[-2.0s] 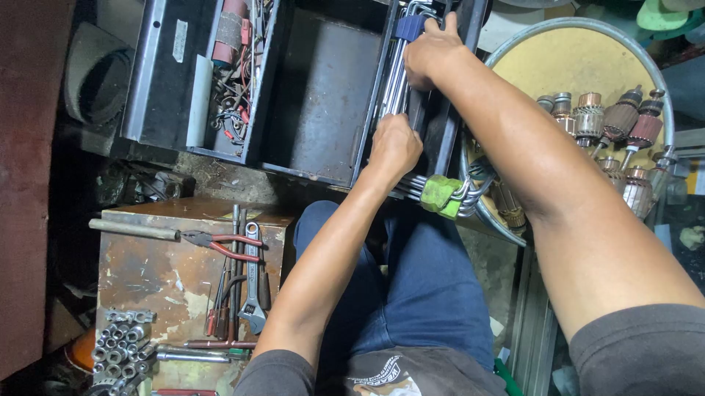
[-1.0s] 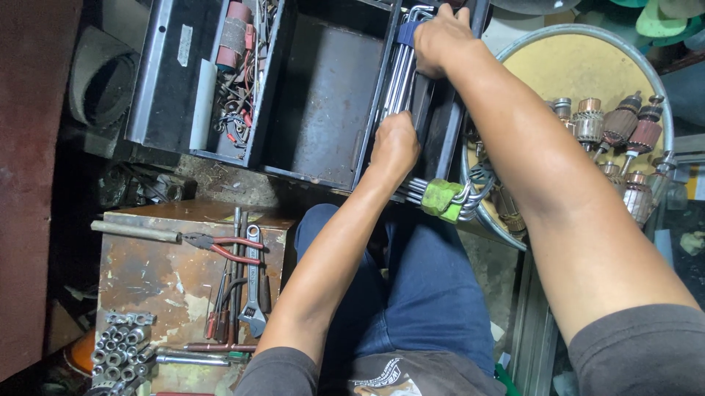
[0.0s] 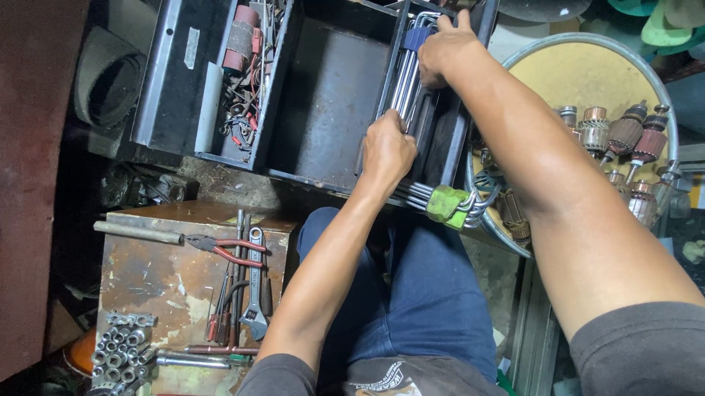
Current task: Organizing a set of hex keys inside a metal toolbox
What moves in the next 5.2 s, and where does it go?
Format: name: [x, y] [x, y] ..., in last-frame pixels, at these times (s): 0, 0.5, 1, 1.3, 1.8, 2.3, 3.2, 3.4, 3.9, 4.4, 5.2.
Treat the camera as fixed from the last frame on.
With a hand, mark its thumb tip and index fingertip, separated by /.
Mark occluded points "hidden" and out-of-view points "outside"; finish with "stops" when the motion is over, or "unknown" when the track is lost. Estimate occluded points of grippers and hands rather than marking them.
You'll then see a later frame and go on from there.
left hand: [401, 139]/[401, 133] [380, 155]/[378, 147] [376, 159]/[374, 152] [376, 160]/[376, 152] [375, 158]/[374, 153] [374, 159]/[375, 153] [374, 157]/[376, 152] [376, 157]/[376, 152] [377, 153]/[377, 149] [379, 153]/[379, 148] [405, 130]/[401, 121]
right hand: [444, 82]/[442, 75] [414, 85]/[417, 87] [419, 85]/[427, 89] [420, 87]/[426, 89] [420, 120]/[430, 89] [435, 102]/[441, 94] [419, 121]/[437, 116] [431, 112]/[442, 115] [438, 97]/[449, 100] [436, 102]/[443, 110] [430, 98]/[417, 94]

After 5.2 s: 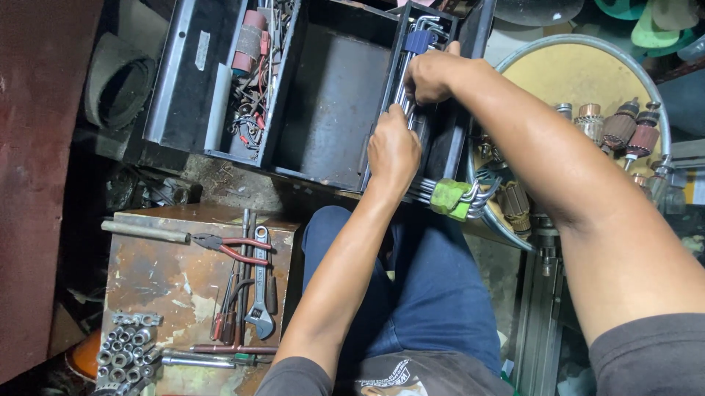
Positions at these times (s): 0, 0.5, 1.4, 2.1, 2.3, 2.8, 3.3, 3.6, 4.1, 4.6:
left hand: [402, 130]/[398, 122] [408, 129]/[406, 120] [406, 147]/[404, 149] [404, 150]/[404, 151] [406, 155]/[403, 154] [408, 151]/[405, 151] [405, 152]/[402, 153] [403, 146]/[401, 147] stops
right hand: [426, 101]/[413, 98] [419, 104]/[426, 100] [429, 102]/[427, 99] [428, 99]/[422, 103] [423, 101]/[421, 99] [410, 106]/[415, 106] [412, 119]/[421, 99] [419, 112]/[412, 103] [429, 106]/[417, 103] [422, 105]/[421, 102]

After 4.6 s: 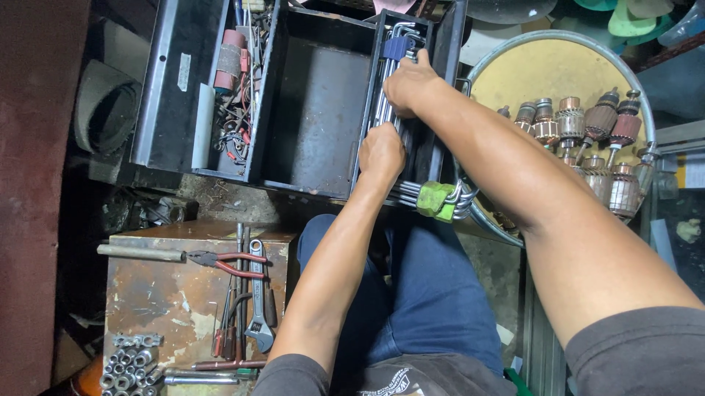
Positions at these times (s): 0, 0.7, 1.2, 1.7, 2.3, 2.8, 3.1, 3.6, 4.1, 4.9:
left hand: [392, 144]/[389, 144] [395, 150]/[397, 151] [396, 150]/[399, 154] [397, 152]/[400, 154] [397, 151]/[400, 154] [399, 155]/[399, 155] [399, 152]/[400, 155] [399, 146]/[401, 144] [400, 145]/[401, 148] [400, 146]/[402, 150]
right hand: [406, 105]/[405, 101] [409, 84]/[407, 79] [427, 68]/[419, 67] [428, 81]/[416, 64] [422, 77]/[413, 64] [424, 76]/[417, 69] [425, 79]/[421, 69] [421, 86]/[422, 75] [425, 84]/[426, 78] [421, 82]/[417, 70]

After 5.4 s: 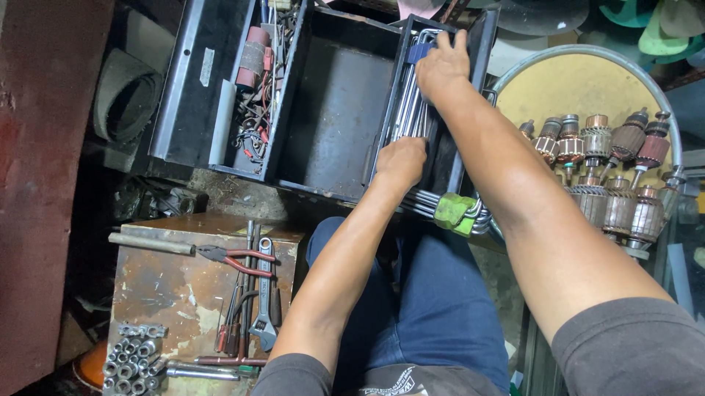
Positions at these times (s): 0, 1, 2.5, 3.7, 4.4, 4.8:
left hand: [413, 157]/[417, 157] [412, 152]/[424, 140] [419, 143]/[429, 130] [423, 133]/[416, 138] [419, 142]/[429, 124] [420, 142]/[428, 125]
right hand: [431, 78]/[432, 70] [430, 90]/[435, 85] [439, 87]/[439, 78] [444, 87]/[443, 72] [442, 85]/[443, 79] [446, 89]/[444, 87]

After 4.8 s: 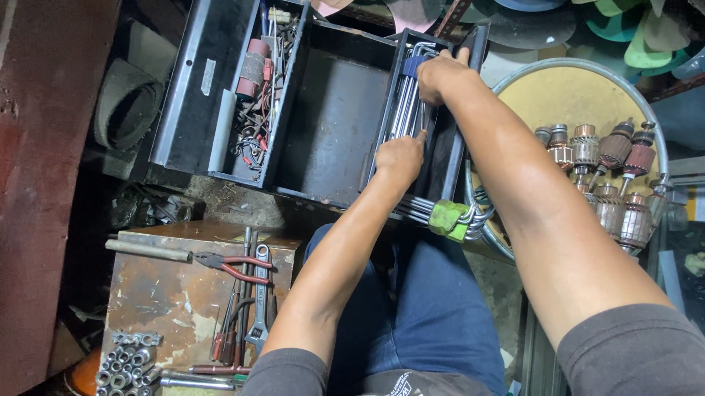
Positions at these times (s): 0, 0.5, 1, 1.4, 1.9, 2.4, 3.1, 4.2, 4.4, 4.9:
left hand: [413, 148]/[422, 133] [411, 149]/[417, 138] [415, 148]/[415, 143] [411, 148]/[410, 149] [414, 153]/[413, 156] [413, 150]/[417, 135] [415, 150]/[413, 150] [411, 147]/[416, 130] [410, 144]/[416, 125] [406, 151]/[404, 154]
right hand: [438, 97]/[436, 95] [438, 102]/[432, 95] [442, 98]/[438, 95] [438, 94]/[434, 89] [434, 83]/[434, 77] [437, 86]/[435, 74] [432, 100]/[435, 88] [433, 99]/[431, 83] [430, 101]/[430, 83] [418, 91]/[414, 83]

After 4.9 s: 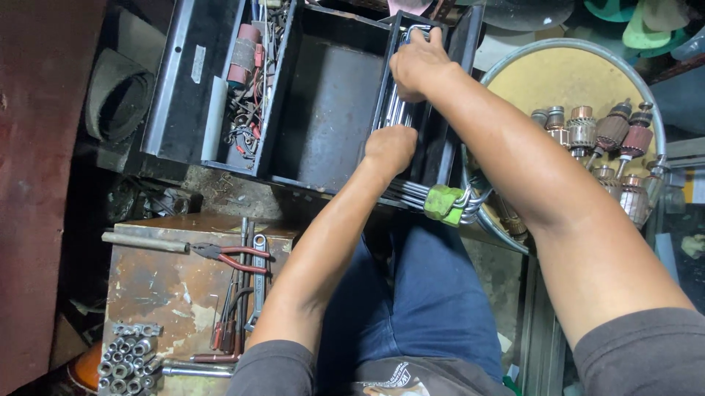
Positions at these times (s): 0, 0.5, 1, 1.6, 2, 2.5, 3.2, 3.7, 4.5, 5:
hex key set in blue holder: [398, 86] [396, 81] [403, 82] [404, 73] [395, 89] stops
small loose hex key: hidden hidden hidden hidden [388, 93] [443, 172] [455, 241] [459, 236] [473, 235] [451, 228]
left hand: [402, 147]/[400, 150] [398, 150]/[399, 153] [394, 142]/[393, 146] [382, 129]/[384, 121] [378, 102]/[369, 97] [423, 191]/[420, 173] [432, 250]/[431, 242] [436, 245]/[438, 240] [421, 227]/[430, 193] [418, 222]/[428, 189]
right hand: [413, 86]/[409, 79] [411, 84]/[415, 76] [427, 57]/[422, 54] [427, 64]/[418, 62] [412, 98]/[396, 83] [442, 188]/[434, 171] [489, 244]/[494, 229] [489, 237]/[490, 223] [493, 242]/[492, 235] [454, 235]/[452, 230]

